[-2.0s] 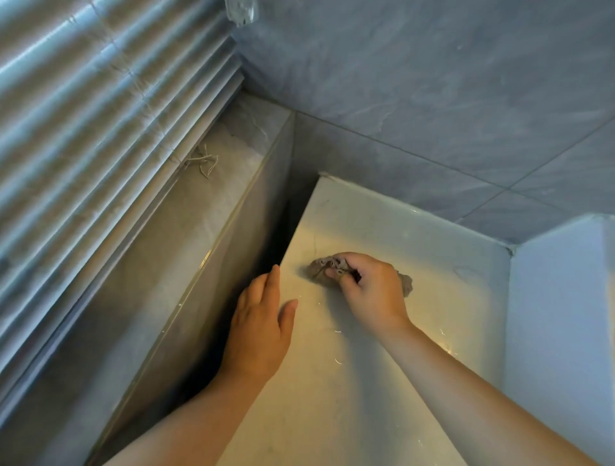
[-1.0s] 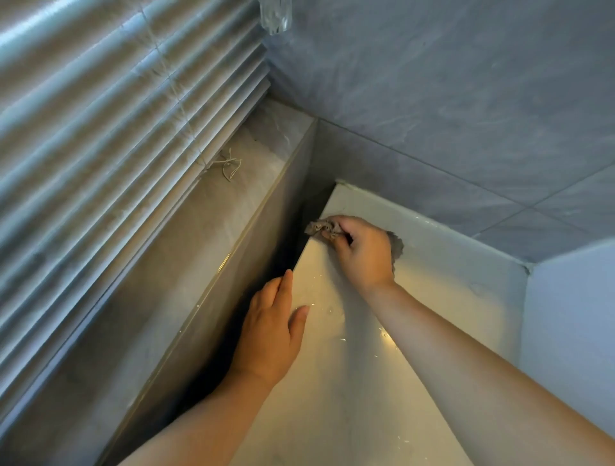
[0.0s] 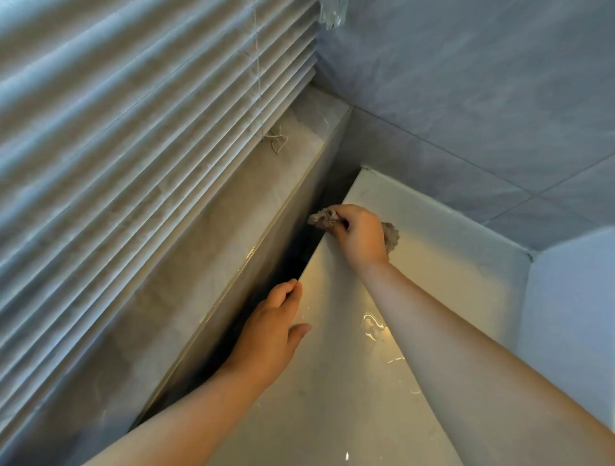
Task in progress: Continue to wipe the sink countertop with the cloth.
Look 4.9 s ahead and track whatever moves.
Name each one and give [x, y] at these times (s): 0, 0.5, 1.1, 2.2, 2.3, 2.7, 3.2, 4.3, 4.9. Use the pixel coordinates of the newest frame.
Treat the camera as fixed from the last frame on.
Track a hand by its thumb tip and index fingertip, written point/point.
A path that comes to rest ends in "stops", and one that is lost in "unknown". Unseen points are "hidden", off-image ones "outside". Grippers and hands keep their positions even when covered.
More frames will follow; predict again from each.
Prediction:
gray cleaning cloth: [350, 226] [346, 274] [415, 239] [481, 279] [476, 280] [451, 330] [499, 339] [486, 388] [437, 403]
left hand: [310, 319]/[300, 276] [310, 318]/[300, 275] [307, 315]/[298, 274] [346, 358]/[333, 300] [347, 358]/[336, 299] [350, 354]/[338, 296] stops
right hand: [331, 220]/[324, 214] [331, 272]/[319, 266] [398, 226]/[393, 224] [473, 270]/[466, 265] [464, 275]/[458, 268] [432, 325]/[426, 317] [504, 320]/[499, 317] [510, 394]/[531, 362] [450, 416]/[455, 380]

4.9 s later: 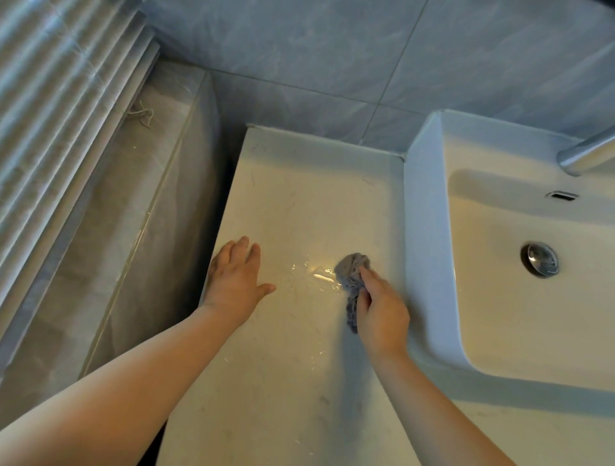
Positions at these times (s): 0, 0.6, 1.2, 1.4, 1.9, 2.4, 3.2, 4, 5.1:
gray cleaning cloth: [354, 286] [380, 291] [334, 310] [358, 297] [323, 285] [336, 273] [286, 315] [267, 271] [251, 263]
left hand: [275, 278]/[255, 237] [275, 277]/[254, 237] [255, 328]/[239, 285] [256, 339]/[239, 291] [259, 340]/[239, 287] [257, 338]/[239, 287] [224, 356]/[199, 310] [223, 358]/[198, 311] [193, 356]/[174, 327]
right hand: [364, 292]/[362, 266] [396, 293]/[401, 271] [345, 313]/[338, 288] [371, 286]/[367, 265] [338, 292]/[327, 271] [344, 263]/[333, 243] [287, 314]/[278, 300] [271, 273]/[259, 260] [252, 266]/[239, 253]

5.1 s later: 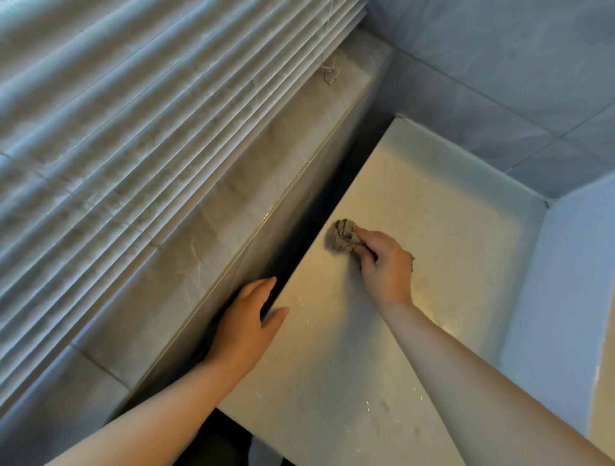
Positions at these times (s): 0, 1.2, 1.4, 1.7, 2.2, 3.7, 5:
gray cleaning cloth: [359, 245] [327, 263] [323, 288] [334, 300] [372, 259] [383, 357] [485, 394]
left hand: [284, 305]/[274, 272] [277, 322]/[267, 292] [269, 334]/[261, 301] [269, 341]/[263, 304] [297, 331]/[295, 286] [344, 342]/[351, 294] [357, 357]/[364, 304]
right hand: [360, 248]/[352, 231] [319, 263]/[310, 251] [317, 288]/[307, 274] [336, 289]/[325, 278] [373, 258]/[364, 244] [392, 355]/[386, 336] [508, 402]/[512, 387]

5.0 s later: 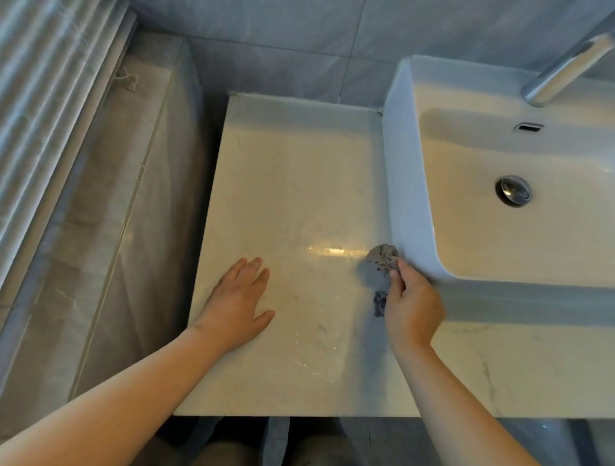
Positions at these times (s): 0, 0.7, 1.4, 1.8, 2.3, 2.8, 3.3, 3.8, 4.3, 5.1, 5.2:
gray cleaning cloth: [383, 275] [376, 290] [393, 324] [407, 316] [371, 338] [397, 360] [326, 411] [385, 327] [316, 385] [363, 291] [349, 290]
left hand: [278, 304]/[268, 260] [276, 306]/[267, 260] [306, 322]/[299, 285] [325, 356]/[320, 289] [322, 361]/[317, 291] [291, 405]/[276, 344] [271, 403]/[255, 342] stops
right hand: [397, 270]/[399, 259] [391, 286]/[393, 272] [405, 319]/[406, 303] [405, 321]/[410, 307] [370, 342]/[370, 326] [407, 359]/[404, 345] [336, 415]/[333, 395] [394, 319]/[393, 306] [324, 388]/[320, 368] [366, 290]/[369, 274] [355, 291]/[354, 273]

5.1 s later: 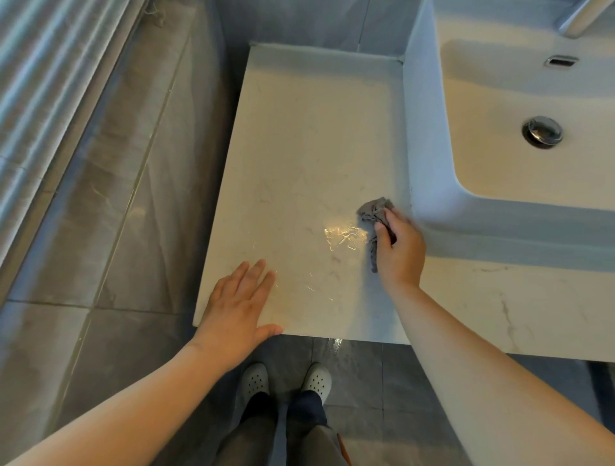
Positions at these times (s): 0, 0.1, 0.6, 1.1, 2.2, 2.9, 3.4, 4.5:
gray cleaning cloth: [378, 227] [364, 226] [328, 267] [338, 282] [303, 300] [352, 269] [382, 264] [338, 237]
left hand: [283, 321]/[271, 265] [283, 322]/[271, 266] [284, 319]/[271, 263] [282, 319]/[270, 264] [242, 310]/[227, 271] [263, 299]/[257, 276] [270, 300]/[263, 279] [233, 314]/[222, 280]
right hand: [381, 225]/[384, 211] [369, 225]/[369, 210] [336, 271]/[331, 252] [349, 268]/[348, 249] [307, 291]/[296, 277] [350, 277]/[374, 249] [362, 282]/[364, 255] [328, 238]/[329, 229]

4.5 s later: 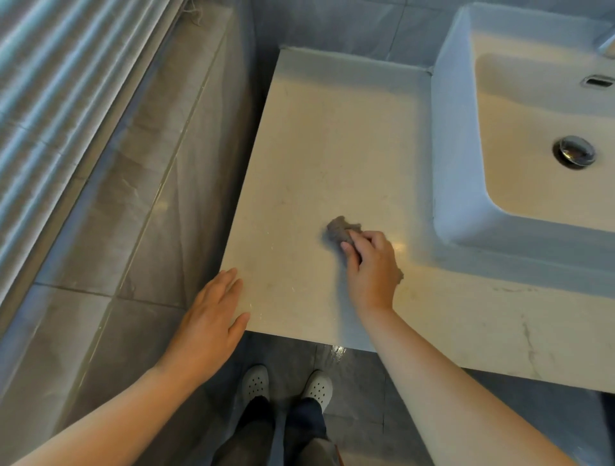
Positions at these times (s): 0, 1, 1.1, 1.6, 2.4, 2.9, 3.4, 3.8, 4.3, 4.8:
gray cleaning cloth: [357, 244] [307, 244] [300, 259] [281, 200] [263, 288] [243, 224] [241, 315] [272, 337] [327, 233] [319, 334]
left hand: [247, 314]/[239, 279] [248, 315]/[240, 274] [247, 314]/[238, 276] [223, 316]/[215, 279] [214, 331]/[201, 294] [201, 349]/[193, 324] [189, 385]/[183, 359] [198, 364]/[191, 334] [260, 329]/[254, 287] [257, 349]/[248, 304]
right hand: [348, 245]/[349, 235] [298, 245]/[296, 233] [289, 262]/[287, 249] [278, 202]/[271, 194] [264, 286]/[256, 281] [230, 224]/[230, 215] [231, 322]/[224, 312] [273, 323]/[265, 323] [328, 227]/[322, 225] [315, 332]/[308, 325]

